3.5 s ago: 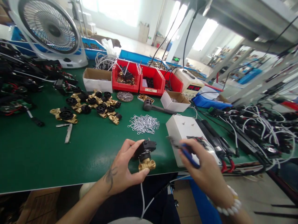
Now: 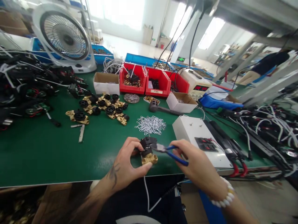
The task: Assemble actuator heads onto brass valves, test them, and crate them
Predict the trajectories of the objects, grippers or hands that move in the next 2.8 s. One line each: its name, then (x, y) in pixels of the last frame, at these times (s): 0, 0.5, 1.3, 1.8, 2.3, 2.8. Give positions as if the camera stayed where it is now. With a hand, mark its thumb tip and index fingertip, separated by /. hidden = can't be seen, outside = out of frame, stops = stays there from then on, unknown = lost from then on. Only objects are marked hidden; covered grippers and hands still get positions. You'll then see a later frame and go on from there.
blue-handled cutting pliers: (169, 151) (198, 150) (163, 154) (202, 147) (164, 156) (162, 160)
right hand: (178, 150)/(172, 148) (181, 147)/(176, 145) (178, 151)/(172, 151) (183, 147)/(178, 144) (172, 156)/(166, 153) (155, 167)/(149, 150)

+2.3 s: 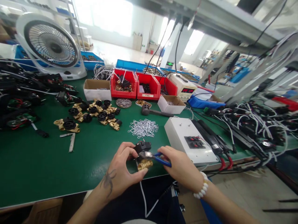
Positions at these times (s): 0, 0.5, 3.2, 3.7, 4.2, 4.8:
brass valve with black actuator head: (143, 155) (146, 154) (145, 156) (142, 154) (146, 155) (155, 149)
blue-handled cutting pliers: (156, 157) (154, 162) (200, 159) (224, 171) (222, 174) (188, 177)
left hand: (143, 165)/(137, 158) (145, 165)/(141, 157) (144, 166)/(135, 155) (144, 165)/(138, 154) (148, 167)/(143, 154) (181, 152)/(182, 138)
right hand: (163, 157)/(158, 154) (148, 169)/(142, 153) (193, 165)/(184, 165) (212, 183)/(207, 184) (215, 190)/(196, 183) (182, 194)/(166, 189)

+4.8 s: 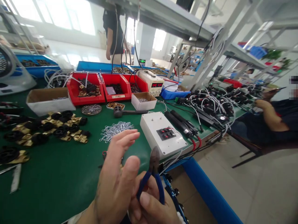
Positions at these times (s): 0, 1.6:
blue-handled cutting pliers: (152, 172) (163, 174)
left hand: (132, 153)/(139, 136) (155, 159)/(164, 152)
right hand: (143, 195)/(132, 194) (151, 188)/(137, 200)

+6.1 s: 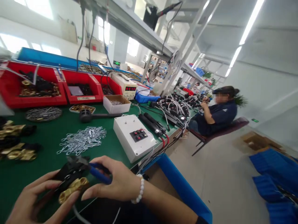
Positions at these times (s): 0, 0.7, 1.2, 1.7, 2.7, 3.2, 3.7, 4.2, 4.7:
brass valve with black actuator head: (72, 179) (82, 181) (83, 178) (78, 176) (76, 177) (77, 178) (77, 177) stops
blue-handled cutting pliers: (91, 167) (84, 179) (95, 176) (103, 170) (107, 160) (115, 150) (112, 158) (102, 164) (104, 162)
right hand: (81, 198)/(89, 168) (84, 196)/(78, 169) (87, 194)/(75, 177) (111, 163)/(104, 162) (114, 156)/(104, 157) (112, 150)/(105, 151) (112, 152)/(103, 155) (110, 155)/(100, 158) (109, 155)/(100, 158)

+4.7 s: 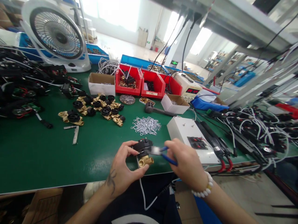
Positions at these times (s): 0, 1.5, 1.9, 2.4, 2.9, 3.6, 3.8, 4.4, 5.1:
brass valve with black actuator head: (144, 153) (172, 157) (176, 158) (166, 156) (171, 160) (176, 162) (178, 163) (178, 162) (159, 158)
blue-handled cutting pliers: (162, 153) hidden hidden (176, 154) stops
left hand: (144, 162)/(137, 156) (176, 176)/(170, 158) (170, 161)/(175, 162) (167, 155)/(161, 143) (169, 149)/(169, 147) (172, 146)/(175, 145) (176, 151)/(174, 142) (179, 166)/(169, 140) (156, 148)/(171, 151)
right hand: (170, 150)/(164, 149) (178, 158)/(172, 135) (182, 159)/(179, 140) (184, 135)/(181, 127) (186, 118)/(185, 127) (182, 122)/(181, 123) stops

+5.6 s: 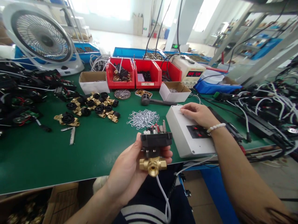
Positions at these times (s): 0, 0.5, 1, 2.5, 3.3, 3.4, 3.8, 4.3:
brass valve with black actuator head: (154, 149) (154, 148) (136, 156) (149, 144) (154, 143) (154, 144) (155, 146) (155, 147)
left hand: (142, 134)/(162, 140) (141, 134)/(161, 137) (144, 141)/(157, 142) (140, 136)/(147, 128) (145, 131)/(153, 128) (145, 132)/(153, 129) (145, 133)/(154, 132) (145, 134)/(155, 130)

